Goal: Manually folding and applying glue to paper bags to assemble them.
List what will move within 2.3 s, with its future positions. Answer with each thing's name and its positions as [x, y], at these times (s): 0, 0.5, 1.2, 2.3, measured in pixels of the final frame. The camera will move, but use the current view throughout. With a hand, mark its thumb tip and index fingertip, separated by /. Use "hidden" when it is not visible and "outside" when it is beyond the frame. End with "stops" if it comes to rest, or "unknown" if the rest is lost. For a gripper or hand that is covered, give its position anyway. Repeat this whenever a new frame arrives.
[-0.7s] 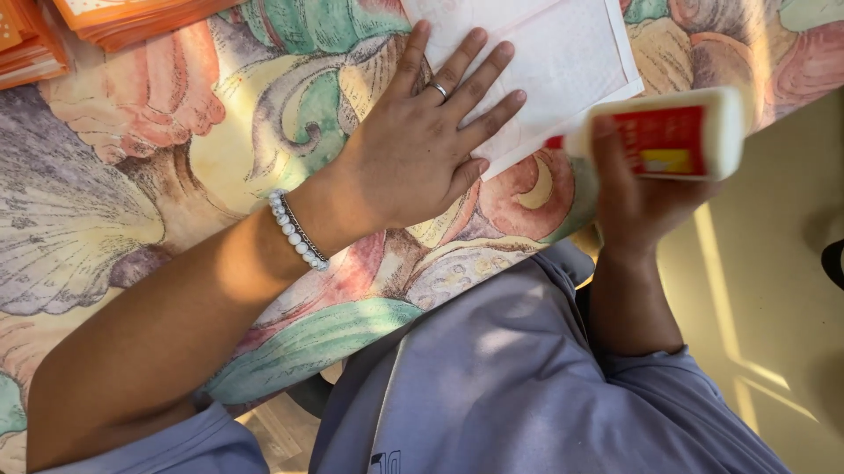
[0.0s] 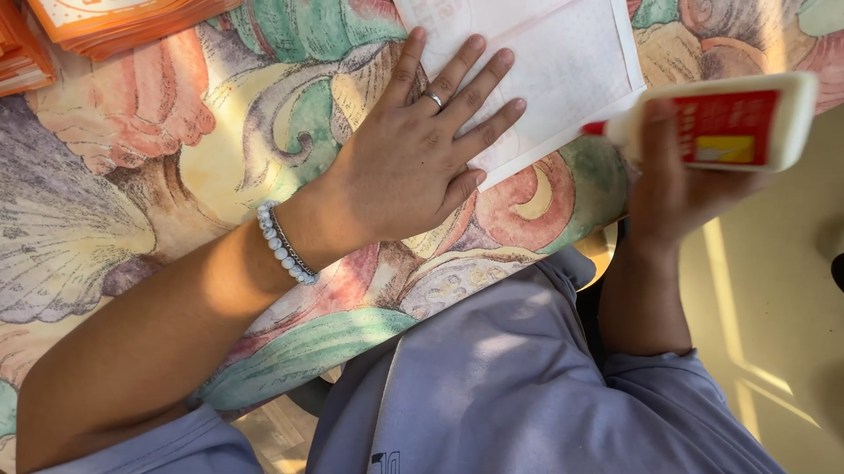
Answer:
white glue bottle with red label: [712, 125] [706, 123] [771, 104] [792, 40]
left hand: [486, 174]/[528, 104] [486, 174]/[525, 102] [484, 174]/[524, 103] [506, 205]/[529, 161]
right hand: [658, 104]/[732, 117] [655, 97]/[697, 100] [726, 75]/[772, 95] [736, 35]/outside

